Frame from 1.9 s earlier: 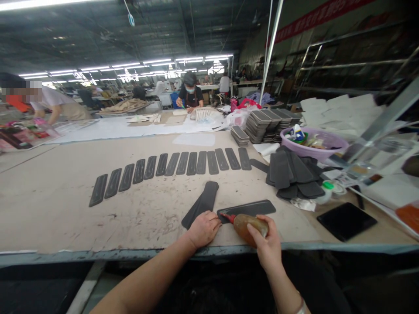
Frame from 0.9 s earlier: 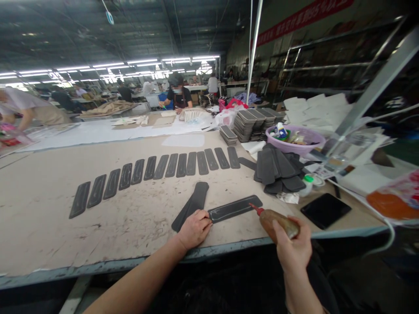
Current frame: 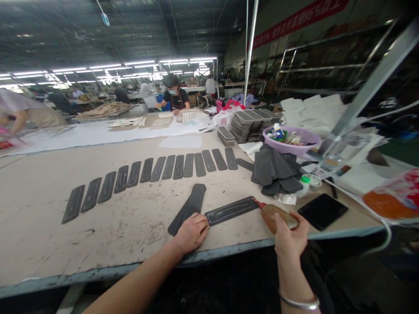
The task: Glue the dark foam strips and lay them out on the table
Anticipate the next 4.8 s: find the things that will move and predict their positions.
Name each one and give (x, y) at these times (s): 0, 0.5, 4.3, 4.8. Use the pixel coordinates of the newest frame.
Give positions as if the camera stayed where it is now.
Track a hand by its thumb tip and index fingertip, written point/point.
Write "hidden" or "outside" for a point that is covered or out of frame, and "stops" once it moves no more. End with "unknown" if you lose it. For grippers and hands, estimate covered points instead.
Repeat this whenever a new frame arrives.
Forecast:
glue squeeze bottle with red nozzle: (278, 218) (281, 228) hidden hidden
dark foam strip: (232, 210) (232, 210) (37, 218) (44, 218)
left hand: (208, 227)/(210, 227) (209, 226)/(210, 227) (45, 233)/(42, 234) (177, 226)/(177, 219)
right hand: (277, 213)/(291, 213) (281, 222)/(296, 221) unknown

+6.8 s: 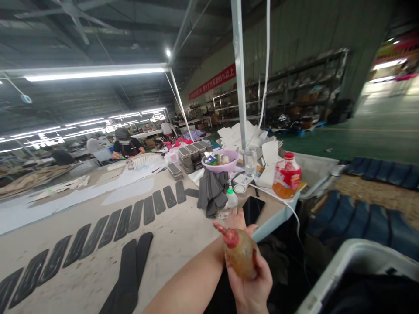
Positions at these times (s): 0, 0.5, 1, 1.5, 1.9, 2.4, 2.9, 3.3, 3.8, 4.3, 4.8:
glue squeeze bottle with red nozzle: (240, 253) (254, 250) (253, 250) (246, 252) (231, 252) (213, 252) (214, 253) (218, 251) (216, 252) (202, 260) (174, 270)
dark foam strip: (127, 276) (127, 276) (127, 276) (127, 276) (127, 276) (127, 278) (124, 287) (172, 254) stops
left hand: (256, 226)/(246, 210) (260, 216)/(248, 202) (259, 217)/(250, 200) unknown
right hand: (257, 252)/(252, 239) (270, 249)/(265, 242) (269, 249)/(264, 241) (261, 247)/(255, 237) (246, 245)/(239, 235) (224, 245)/(224, 235) (225, 245)/(225, 235) (229, 244)/(228, 235) (225, 245)/(226, 235) (208, 251)/(215, 240) (170, 268)/(183, 253)

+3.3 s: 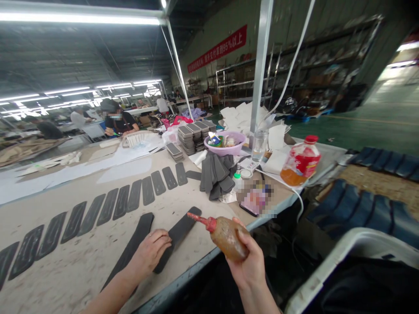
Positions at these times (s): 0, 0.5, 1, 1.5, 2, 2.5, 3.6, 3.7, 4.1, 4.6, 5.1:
glue squeeze bottle with red nozzle: (228, 238) (225, 238) (210, 245) (179, 253) (180, 251) (213, 230) (180, 263) (181, 263) (219, 238) (183, 252) (223, 227)
left hand: (168, 242)/(171, 243) (157, 269)/(158, 258) (146, 268)/(151, 260) (148, 273)/(155, 260) (147, 272)/(154, 260) (147, 273)/(156, 260) (147, 274)/(156, 262) (147, 273)/(156, 263) (148, 273)/(157, 262) (149, 272)/(157, 261) (152, 263)/(154, 267)
right hand: (242, 232)/(237, 222) (236, 232)/(235, 221) (218, 237)/(223, 225) (176, 252)/(188, 236) (177, 248)/(189, 236) (208, 226)/(222, 217) (176, 259)/(189, 243) (178, 258)/(190, 243) (214, 233)/(227, 224) (183, 247)/(195, 234) (218, 224)/(233, 216)

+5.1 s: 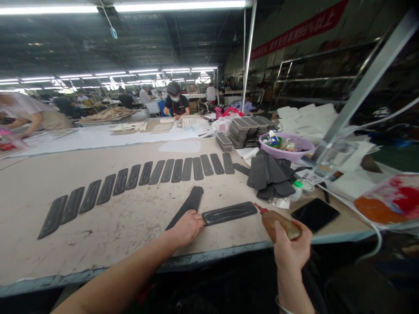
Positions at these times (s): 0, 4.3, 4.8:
dark foam strip: (229, 213) (21, 235) (23, 235)
left hand: (203, 226)/(203, 230) (10, 258)/(4, 253) (108, 216)/(110, 216)

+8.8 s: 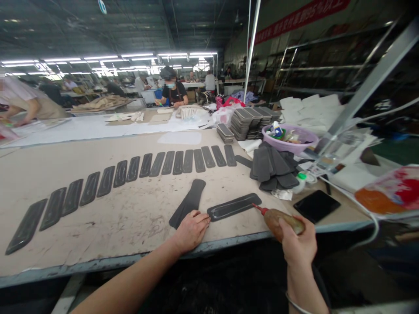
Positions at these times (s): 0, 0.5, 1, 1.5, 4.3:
glue squeeze bottle with red nozzle: (282, 224) (251, 223) (285, 218) (286, 221) hidden
dark foam strip: (234, 207) (234, 207) (235, 206) (236, 207) outside
left hand: (208, 226)/(213, 221) (209, 223)/(213, 221) (211, 220)/(207, 225) (210, 222)/(208, 225) outside
right hand: (280, 218)/(293, 216) (255, 218)/(261, 212) (285, 211)/(297, 211) (285, 214)/(299, 215) unknown

